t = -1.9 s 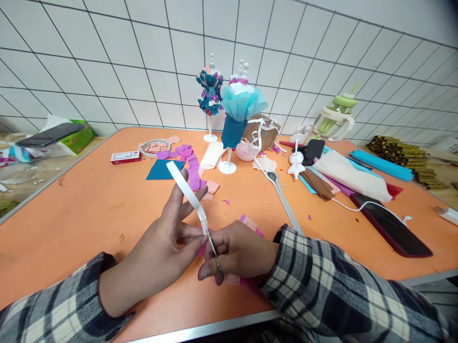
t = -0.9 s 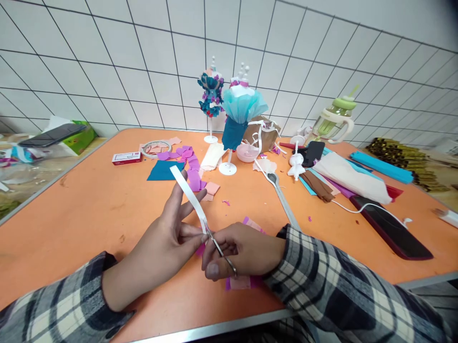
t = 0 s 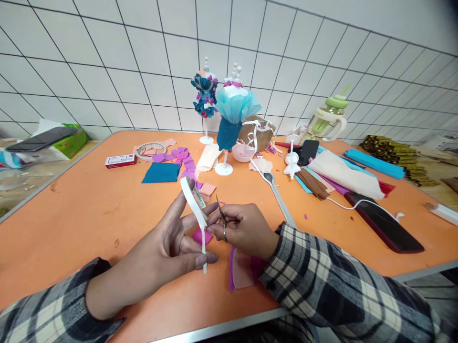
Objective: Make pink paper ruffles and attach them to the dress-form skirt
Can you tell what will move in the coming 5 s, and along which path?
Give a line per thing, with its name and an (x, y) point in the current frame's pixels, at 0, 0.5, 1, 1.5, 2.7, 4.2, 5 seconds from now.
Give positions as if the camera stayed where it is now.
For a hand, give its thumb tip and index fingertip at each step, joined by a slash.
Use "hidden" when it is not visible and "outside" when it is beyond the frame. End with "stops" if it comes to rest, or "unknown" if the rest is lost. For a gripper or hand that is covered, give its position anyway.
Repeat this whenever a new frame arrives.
white double-sided tape roll: (193, 202) (174, 188) (183, 193) (179, 193) (180, 193) (177, 189) (191, 201)
small metal scissors: (222, 218) (227, 231) (214, 254) (211, 253) (212, 255) (219, 238) (226, 217)
left hand: (211, 253)/(185, 181) (204, 231)/(165, 165) (207, 240)/(173, 173) (207, 239)/(172, 173) (205, 242)/(172, 176) (205, 231)/(165, 169) (210, 254)/(184, 179)
right hand: (204, 232)/(206, 230) (210, 249)/(209, 255) (192, 299)/(215, 283) (186, 298)/(212, 277) (187, 298)/(211, 277) (201, 270)/(209, 248) (203, 235)/(209, 231)

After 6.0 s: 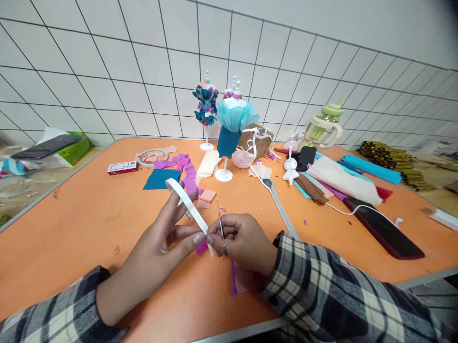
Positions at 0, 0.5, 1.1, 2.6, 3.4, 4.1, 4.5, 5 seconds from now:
white double-sided tape roll: (187, 203) (179, 199) (165, 192) (184, 202) (180, 198) stops
small metal scissors: (221, 227) (221, 223) (226, 222) (219, 262) (213, 263) stops
left hand: (205, 231)/(179, 178) (205, 226)/(176, 175) (201, 215)/(167, 169) (210, 243)/(182, 175) (208, 246)/(178, 175) stops
right hand: (203, 243)/(206, 242) (195, 240)/(205, 236) (204, 229)/(199, 229) (201, 305)/(227, 297) (189, 308)/(211, 289) (187, 307)/(208, 288) (187, 306)/(205, 290) (185, 302)/(206, 287)

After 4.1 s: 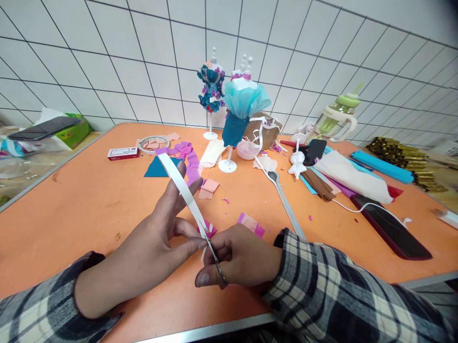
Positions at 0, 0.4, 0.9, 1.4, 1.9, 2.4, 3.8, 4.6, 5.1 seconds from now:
left hand: (210, 235)/(178, 162) (210, 235)/(182, 162) (207, 237)/(178, 164) (206, 235)/(180, 165) (211, 229)/(177, 161) (211, 232)/(184, 164) (210, 237)/(189, 172) (201, 235)/(172, 164) (207, 220)/(196, 176)
right hand: (187, 298)/(209, 279) (187, 297)/(206, 280) (186, 293)/(207, 277) (196, 282)/(211, 269) (205, 308)/(220, 289) (201, 288)/(220, 282) (186, 296)/(220, 273) (189, 289)/(218, 265) (189, 289)/(217, 269)

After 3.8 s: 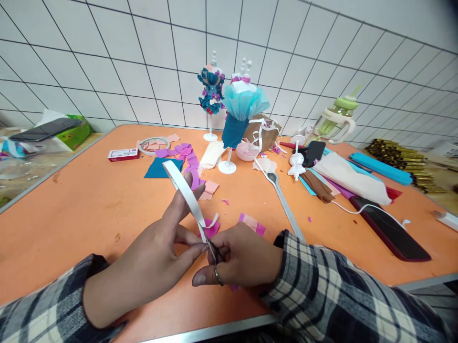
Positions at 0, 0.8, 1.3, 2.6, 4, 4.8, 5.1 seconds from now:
left hand: (210, 238)/(189, 173) (201, 236)/(172, 165) (206, 221)/(196, 177) (209, 233)/(181, 163) (210, 237)/(179, 164) (207, 238)/(176, 168) (208, 240)/(175, 167)
right hand: (185, 297)/(219, 275) (188, 290)/(217, 266) (188, 290)/(216, 271) (190, 302)/(214, 277) (184, 309)/(214, 278) (183, 312)/(213, 280) (182, 313)/(214, 281)

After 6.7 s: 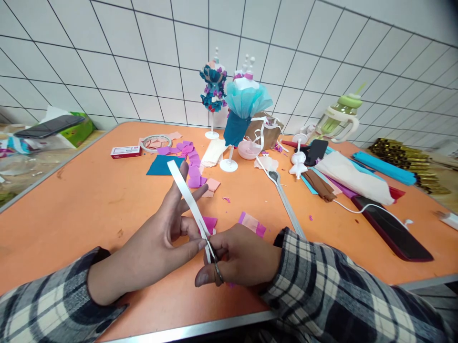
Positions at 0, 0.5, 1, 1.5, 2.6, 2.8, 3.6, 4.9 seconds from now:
left hand: (212, 237)/(181, 164) (211, 236)/(182, 165) (212, 235)/(180, 163) (211, 235)/(173, 159) (211, 242)/(181, 167) (209, 240)/(180, 167) (214, 241)/(184, 168) (206, 233)/(178, 166)
right hand: (183, 298)/(213, 277) (183, 303)/(212, 277) (184, 298)/(212, 275) (188, 294)/(212, 276) (185, 296)/(211, 275) (185, 293)/(213, 275) (184, 296)/(209, 273) (194, 288)/(205, 245)

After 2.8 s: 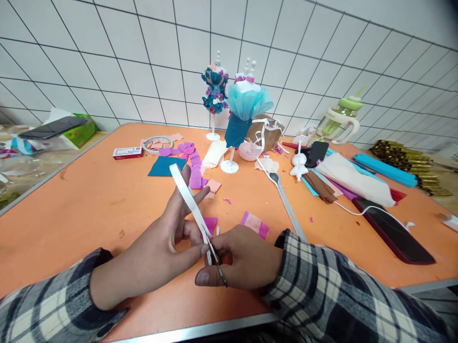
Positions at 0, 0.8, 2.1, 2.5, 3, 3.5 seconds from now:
small metal scissors: (215, 257) (216, 259) (218, 250) (215, 246) stops
left hand: (211, 241)/(182, 169) (215, 242)/(186, 169) (208, 234)/(180, 167) (208, 221)/(190, 168) (211, 221)/(183, 164) (202, 222)/(176, 159)
right hand: (186, 294)/(214, 276) (185, 298)/(210, 274) (196, 290)/(206, 246) (192, 284)/(210, 245) (192, 277)/(207, 245) (196, 277)/(202, 236)

